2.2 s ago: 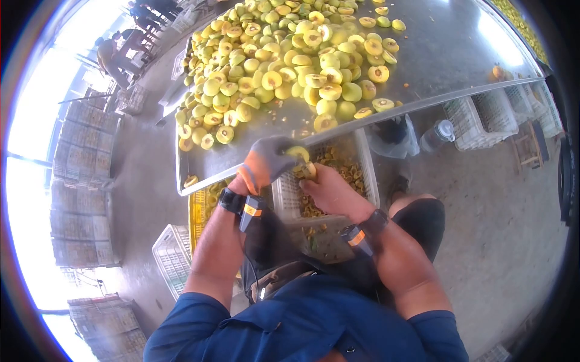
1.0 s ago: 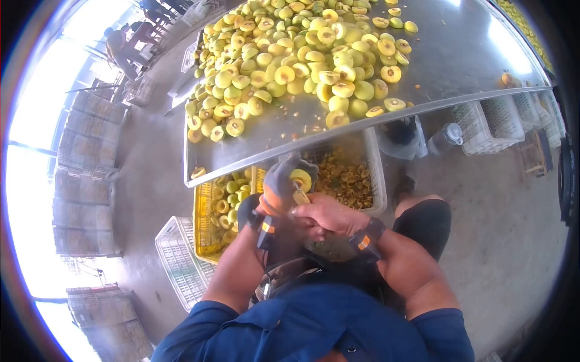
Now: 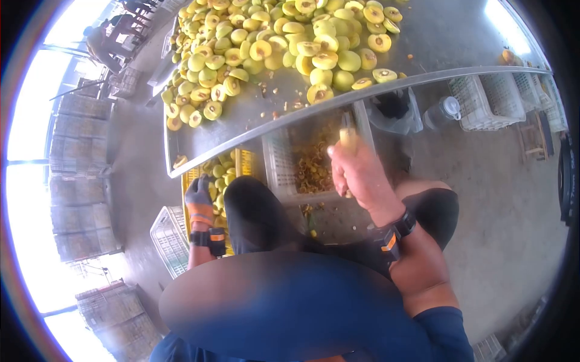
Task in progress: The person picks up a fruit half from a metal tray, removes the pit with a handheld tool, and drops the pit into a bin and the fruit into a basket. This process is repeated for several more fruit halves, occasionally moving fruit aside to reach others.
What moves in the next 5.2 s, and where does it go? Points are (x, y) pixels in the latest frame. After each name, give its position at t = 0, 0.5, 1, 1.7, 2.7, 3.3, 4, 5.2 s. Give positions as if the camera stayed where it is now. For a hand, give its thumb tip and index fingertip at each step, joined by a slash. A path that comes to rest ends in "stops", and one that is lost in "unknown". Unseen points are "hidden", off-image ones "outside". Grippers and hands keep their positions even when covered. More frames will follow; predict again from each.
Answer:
wooden-handled pitting tool: (348, 138) (366, 119) (326, 126) (306, 151) (276, 190) (299, 156) (322, 122) (306, 150)
yellow-green fruit half: (320, 94) (320, 94) (300, 96) (294, 139) (273, 141) hidden hidden hidden
yellow-green fruit half: (324, 60) (324, 60) (324, 60) (324, 60) (324, 60) (324, 60) (301, 90) (296, 133)
left hand: (204, 177)/(209, 178) (275, 101)/(267, 91) (295, 98)/(293, 85) (280, 137)/(287, 126) (267, 135)/(267, 124) (248, 83)/(249, 82) (297, 91)/(296, 82) (284, 131)/(286, 118)
right hand: (331, 149)/(336, 157) (345, 127)/(349, 133) (315, 135)/(321, 134) (299, 169)/(299, 161) (274, 200)/(286, 209) (289, 166)/(293, 172) (315, 133)/(322, 130) (300, 163)/(299, 160)

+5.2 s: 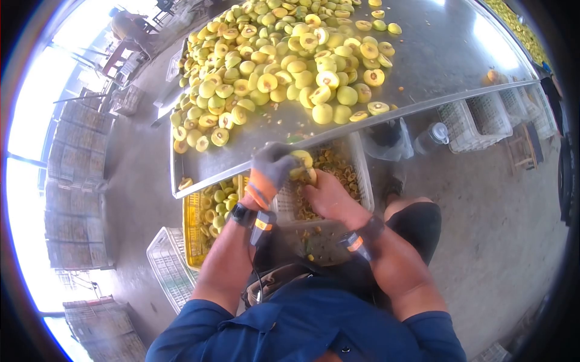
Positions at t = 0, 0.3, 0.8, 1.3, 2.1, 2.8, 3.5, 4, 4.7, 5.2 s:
wooden-handled pitting tool: (310, 176) (305, 181) (305, 190) (292, 202) (303, 194) (335, 150) (329, 155) (396, 141) (377, 137) (369, 159)
yellow-green fruit half: (301, 161) (296, 166) (300, 172) (288, 180) hidden hidden hidden hidden hidden hidden
yellow-green fruit half: (320, 95) (320, 95) (320, 95) (320, 95) (320, 95) (311, 87) (353, 190) (353, 190) hidden hidden
left hand: (290, 159)/(292, 147) (292, 156)/(291, 144) (303, 168)/(306, 161) (286, 167)/(292, 169) (202, 199)/(204, 199) (319, 101)/(316, 87) (290, 173)/(293, 165) (330, 182)/(330, 181) (343, 194)/(343, 191) (347, 190)/(347, 186)
right hand: (305, 188)/(303, 185) (300, 194)/(298, 197) (297, 202)/(304, 209) (286, 215)/(295, 221) (294, 205)/(301, 211) (321, 156)/(324, 160) (317, 164)/(322, 171) (382, 146)/(381, 147) (365, 142)/(364, 142) (357, 167)/(355, 165)

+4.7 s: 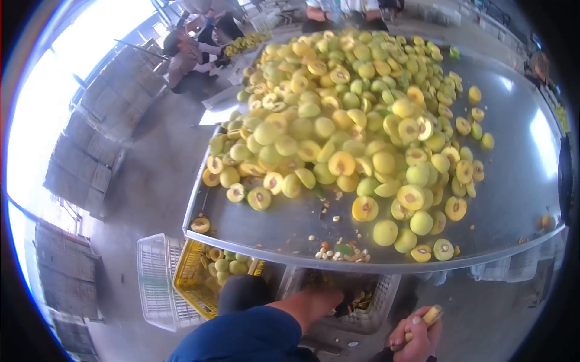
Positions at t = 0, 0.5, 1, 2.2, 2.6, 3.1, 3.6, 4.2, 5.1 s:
wooden-handled pitting tool: (430, 317) (410, 331) (418, 316) (334, 358) outside outside (308, 359) (298, 353) (293, 357)
yellow-green fruit half: hidden hidden hidden (367, 265) (336, 256) (334, 271) (338, 265) (326, 255) (335, 264)
left hand: (358, 294)/(360, 289) (364, 291)/(366, 285) (364, 292)/(365, 287) (311, 339)/(323, 332) (284, 332)/(289, 325) (280, 346)/(287, 340) (285, 350)/(292, 344) (276, 326)/(283, 321) (284, 330)/(295, 331)
right hand: (417, 316)/(416, 315) (395, 332)/(394, 329) (403, 320)/(405, 316) (318, 360)/(320, 350) outside outside (293, 361)/(297, 358) (289, 360)/(299, 353) (282, 361)/outside

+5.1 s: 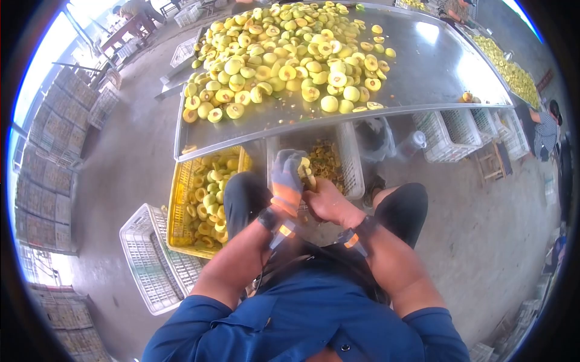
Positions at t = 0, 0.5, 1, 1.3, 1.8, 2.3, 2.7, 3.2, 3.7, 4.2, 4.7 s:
wooden-handled pitting tool: (310, 180) (310, 160) (305, 136) (304, 137) (302, 139) (300, 135) (298, 135) (306, 104) (311, 121) (310, 123) (301, 132)
yellow-green fruit half: (304, 168) (302, 151) (298, 124) (304, 127) (296, 120) hidden hidden hidden hidden hidden hidden
yellow-green fruit half: (256, 95) (256, 95) (256, 95) (256, 95) (256, 95) (256, 95) (257, 92) (283, 108) (292, 114) (298, 121) (294, 131)
left hand: (292, 157)/(300, 154) (293, 141)/(300, 139) (297, 119)/(297, 114) (306, 122)/(304, 120) (290, 113)/(295, 111) (206, 146)/(207, 143) (266, 91)/(254, 91) (284, 106)/(280, 95) (295, 111)/(289, 103) (296, 120)/(293, 108) (285, 123)/(287, 111)
right hand: (304, 191)/(305, 200) (306, 173)/(303, 174) (302, 148)/(302, 151) (298, 147)/(302, 151) (297, 151)/(301, 153) (292, 141)/(298, 146) (293, 141)/(294, 144) (299, 108)/(301, 104) (309, 128)/(309, 121) (306, 131)/(301, 131) (297, 140)/(294, 144)

